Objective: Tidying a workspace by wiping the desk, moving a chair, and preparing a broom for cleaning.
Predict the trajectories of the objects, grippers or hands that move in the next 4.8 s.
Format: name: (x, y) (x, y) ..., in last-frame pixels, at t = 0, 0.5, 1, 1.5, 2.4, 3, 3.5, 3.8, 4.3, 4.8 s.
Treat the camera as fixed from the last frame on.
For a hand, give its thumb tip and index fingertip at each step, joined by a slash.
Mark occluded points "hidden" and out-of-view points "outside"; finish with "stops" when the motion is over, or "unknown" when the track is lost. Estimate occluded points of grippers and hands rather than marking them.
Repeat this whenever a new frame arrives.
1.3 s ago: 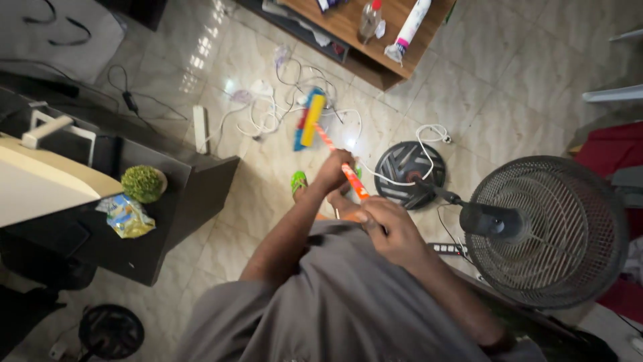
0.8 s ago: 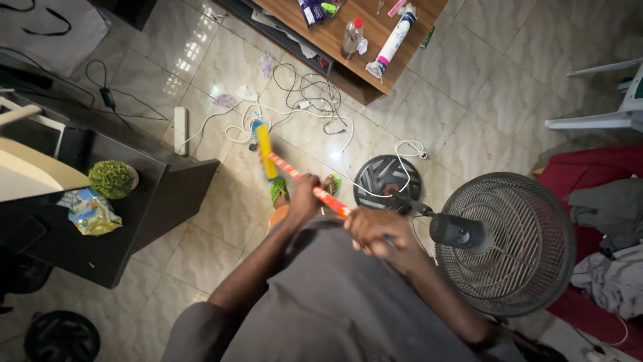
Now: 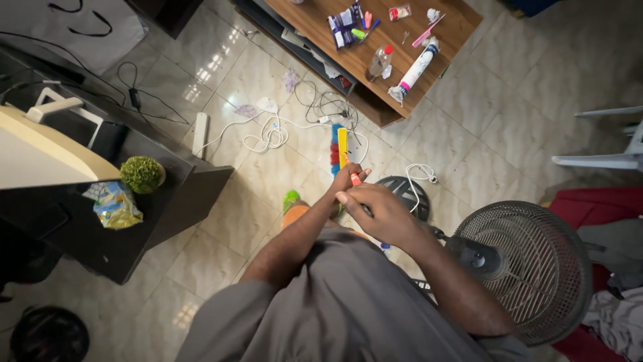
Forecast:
broom with orange handle and yellow-blue head: (350, 171) (241, 155) (209, 127) (124, 109) outside outside outside outside outside outside
left hand: (364, 170)/(357, 176) (292, 172)/(285, 175) (267, 139)/(260, 143) (214, 137)/(209, 131) outside outside outside outside outside outside
right hand: (346, 199)/(349, 203) (295, 203)/(296, 215) (197, 127)/(211, 148) (135, 126)/(161, 156) outside outside outside outside outside outside

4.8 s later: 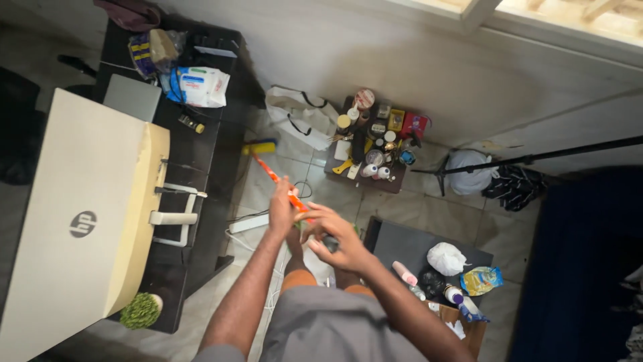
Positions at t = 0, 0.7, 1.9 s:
broom with orange handle and yellow-blue head: (276, 179) (328, 258) outside
left hand: (297, 194)/(293, 184) (373, 269)/(363, 269) outside
right hand: (312, 241)/(315, 239) (392, 310)/(395, 328) outside

